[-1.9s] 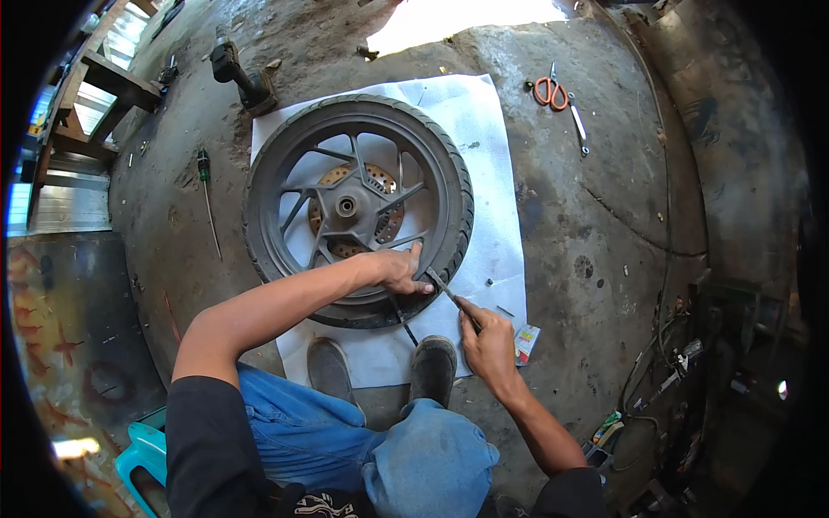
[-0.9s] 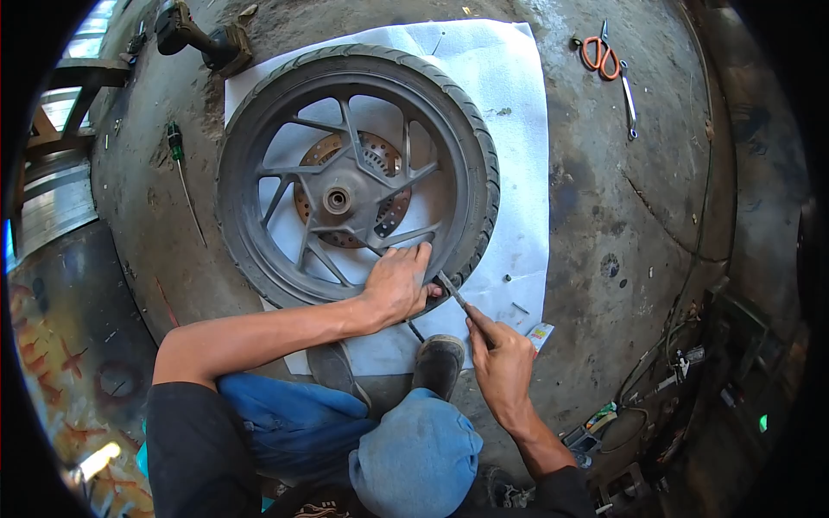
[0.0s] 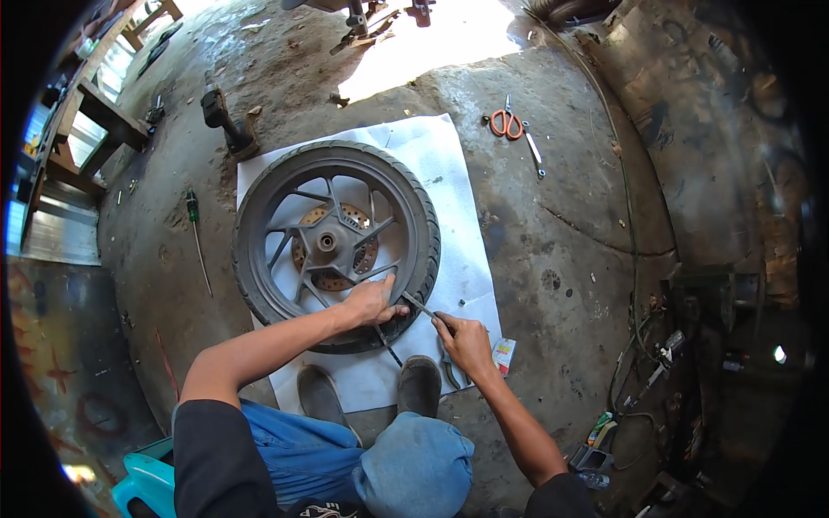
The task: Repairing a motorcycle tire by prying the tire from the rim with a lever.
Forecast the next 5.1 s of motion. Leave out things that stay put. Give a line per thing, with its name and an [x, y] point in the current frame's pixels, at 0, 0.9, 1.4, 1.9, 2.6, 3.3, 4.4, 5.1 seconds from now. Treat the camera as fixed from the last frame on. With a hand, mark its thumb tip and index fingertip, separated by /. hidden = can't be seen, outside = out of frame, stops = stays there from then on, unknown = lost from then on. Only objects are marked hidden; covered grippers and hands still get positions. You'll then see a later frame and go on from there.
metal tire lever: [429, 313] [452, 318] [453, 313] [441, 331] [426, 350] [409, 368] [394, 359] [394, 359]
metal tire lever: [390, 348] [388, 350] [390, 337] [394, 341] [371, 343] [353, 345] [391, 338] [429, 349]
left hand: [407, 311]/[387, 283] [427, 293]/[393, 272] [426, 290]/[395, 279] [419, 304]/[396, 299] [409, 319]/[386, 299] [400, 333]/[383, 291] [369, 311]/[374, 304] [385, 330]/[382, 288]
right hand: [436, 321]/[439, 316] [409, 365]/[413, 358] [403, 362]/[406, 357] [405, 359]/[413, 354] [358, 387]/[365, 394] [364, 421]/[368, 415] [402, 344]/[419, 344] [453, 365]/[454, 365]

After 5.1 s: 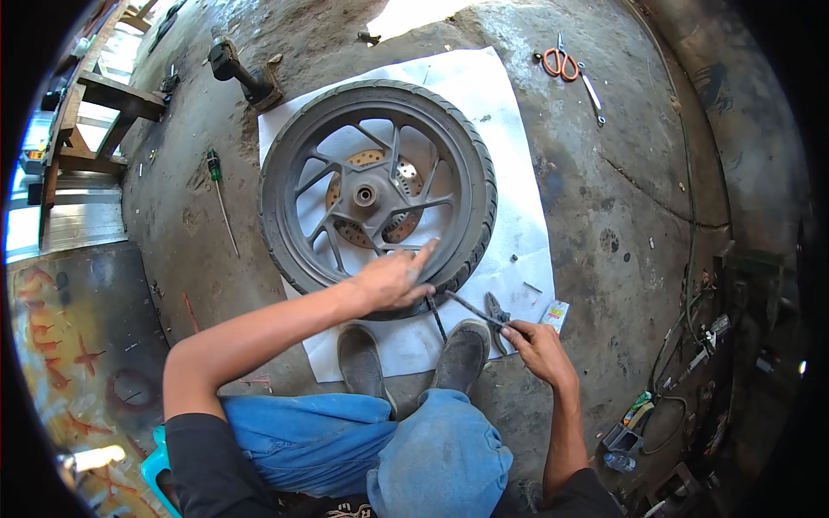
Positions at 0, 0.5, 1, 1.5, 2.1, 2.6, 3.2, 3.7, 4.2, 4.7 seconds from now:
metal tire lever: [478, 312] [473, 290] [478, 290] [463, 278] [489, 272] [484, 272] [491, 266] [499, 254] [479, 230] [495, 243]
left hand: [429, 289]/[427, 241] [453, 286]/[434, 244] [457, 286]/[438, 251] [451, 287]/[436, 257] [459, 283]/[439, 254] [458, 288]/[439, 261] [459, 279]/[439, 245] [480, 259]/[450, 243] [471, 256]/[447, 244] [470, 253]/[446, 243]
right hand: [503, 333]/[504, 331] [495, 311]/[491, 296] [494, 307]/[487, 291] [478, 301]/[472, 287] [507, 288]/[505, 276] [500, 288]/[496, 274] [508, 264]/[513, 262] [510, 265]/[512, 257] [488, 254]/[493, 254] [503, 256]/[514, 259]

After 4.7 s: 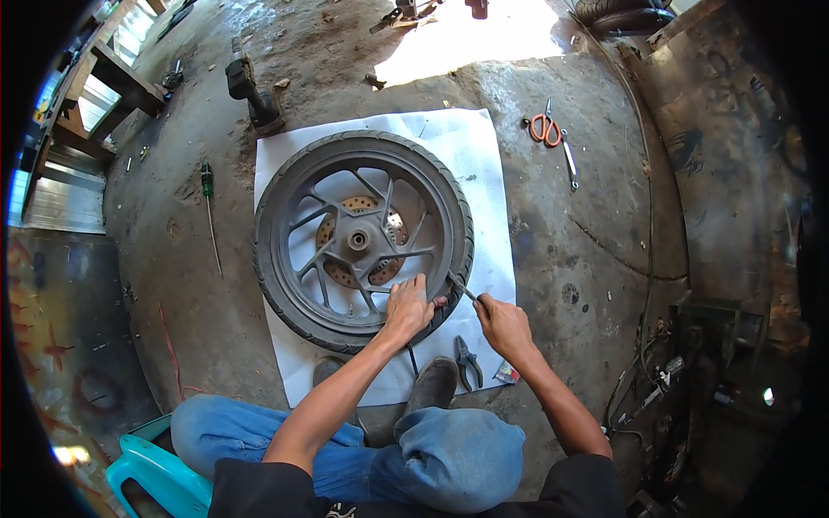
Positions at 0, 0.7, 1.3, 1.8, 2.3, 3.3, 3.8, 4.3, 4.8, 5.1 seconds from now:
motorcycle wheel with tire: [363, 241] [361, 242] [362, 241] [362, 241] [368, 238] [365, 240] [359, 247] [361, 246] [371, 255] [372, 259]
metal tire lever: [413, 361] [413, 361] [413, 361] hidden hidden [461, 330] [498, 336] stops
metal tire lever: [468, 293] [464, 293] [478, 246] [473, 245] [478, 341] [444, 348] stops
left hand: [443, 299]/[421, 288] [442, 299]/[422, 283] [458, 297]/[426, 277] [459, 292]/[433, 278] [460, 285]/[430, 265] [429, 279]/[415, 279] [354, 324]/[329, 320] [301, 310]/[279, 312] [278, 214]/[263, 206] [272, 240]/[259, 245]
right hand: [474, 304]/[483, 308] [472, 307]/[478, 311] [485, 250]/[497, 253] [484, 255]/[496, 260] [468, 344]/[484, 335] [490, 343]/[495, 336] [469, 250]/[483, 227] [442, 214]/[464, 183] [458, 296]/[487, 285] [476, 249]/[491, 248]

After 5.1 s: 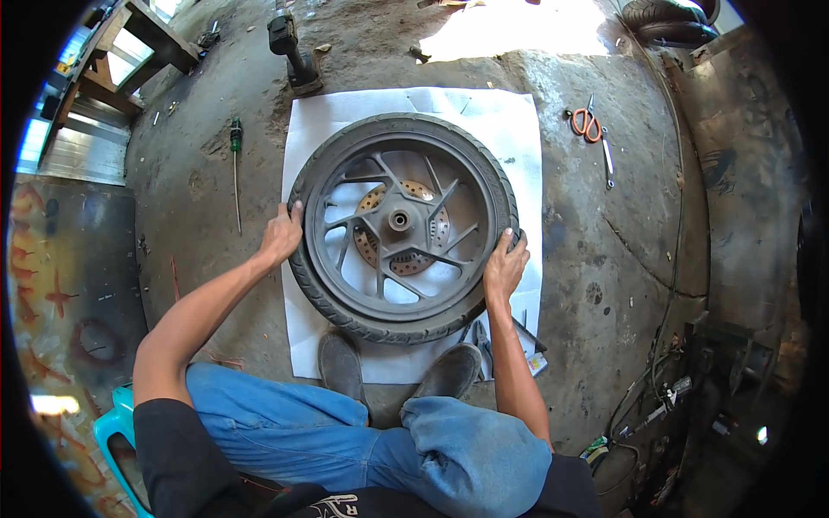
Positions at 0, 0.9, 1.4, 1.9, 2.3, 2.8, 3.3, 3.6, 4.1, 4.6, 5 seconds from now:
motorcycle wheel with tire: [403, 227] [401, 197] [399, 201] [395, 196] [397, 198] [402, 193] [404, 191] [407, 199] stops
left hand: [300, 197]/[285, 202] [283, 212]/[277, 218] [276, 220]/[267, 227] [287, 205]/[282, 208] [330, 254]/[300, 243] [305, 179]/[283, 175] [304, 197]/[289, 187] [304, 172]/[293, 168] [292, 179]/[277, 183] [406, 273]/[395, 267] [412, 290]/[401, 277]
right hand: [510, 231]/[524, 233] [511, 241]/[507, 245] [505, 248]/[508, 248] [512, 228]/[519, 227] [492, 226]/[524, 213] [486, 254]/[515, 251] [497, 202]/[525, 207] [500, 239]/[515, 254] [504, 252]/[509, 256] [475, 235]/[490, 225] [415, 268]/[432, 269]

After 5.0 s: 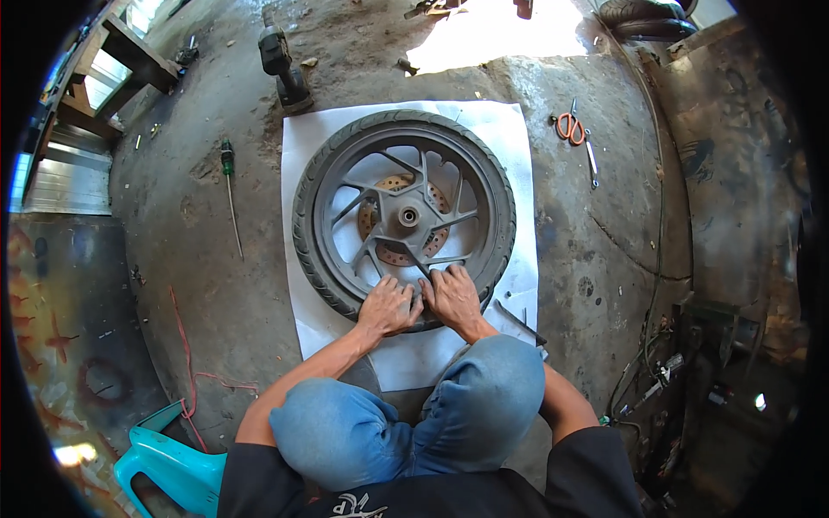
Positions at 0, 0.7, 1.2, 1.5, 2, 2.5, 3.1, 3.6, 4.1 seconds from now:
motorcycle wheel with tire: [404, 219] [406, 217] [399, 232] [402, 231] [398, 231] [398, 229] [379, 197] [389, 165] [358, 146]
left hand: [420, 303]/[407, 292] [416, 297]/[403, 295] [370, 296]/[359, 294] [393, 306]/[388, 290] [394, 312]/[389, 308] [400, 300]/[392, 295] [336, 125]/[332, 167] [292, 199]/[244, 114] [309, 108]/[256, 71]
right hand: [421, 283]/[437, 282] [427, 275]/[436, 283] [413, 291]/[418, 288] [433, 293]/[447, 291] [431, 302]/[445, 301] [429, 287]/[454, 291] [412, 159]/[415, 169] [449, 90]/[447, 97] [559, 183]/[546, 190]

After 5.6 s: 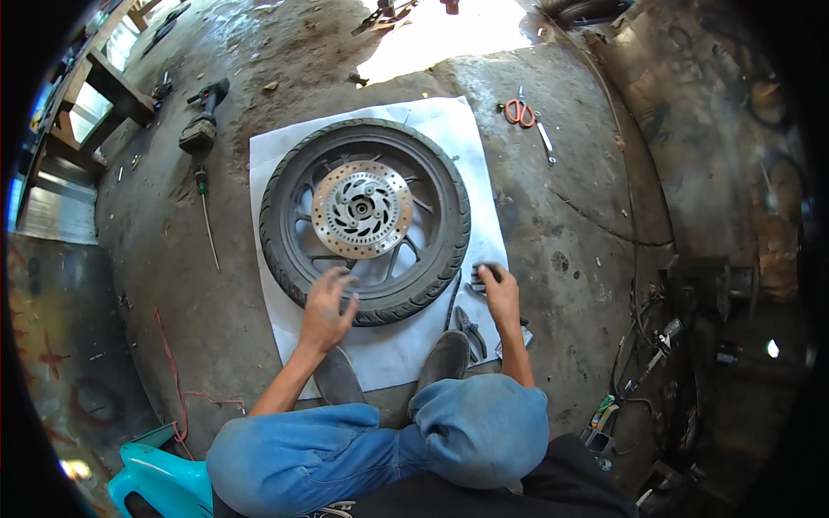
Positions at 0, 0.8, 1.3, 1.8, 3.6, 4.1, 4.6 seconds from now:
metal tire lever: [481, 289] [494, 301] [444, 302] [441, 299] [425, 319] [425, 316] [434, 318]
left hand: [353, 297]/[347, 278] [390, 299]/[371, 285] [391, 302]/[370, 291] [389, 303]/[368, 292] [410, 311]/[394, 279] [412, 306]/[393, 278] [426, 300]/[393, 274]
right hand: [477, 269]/[474, 270] [507, 312]/[511, 302] [465, 320]/[462, 301] [459, 316]/[448, 300] [435, 340]/[435, 325] [439, 338]/[439, 325] [438, 333]/[439, 320]

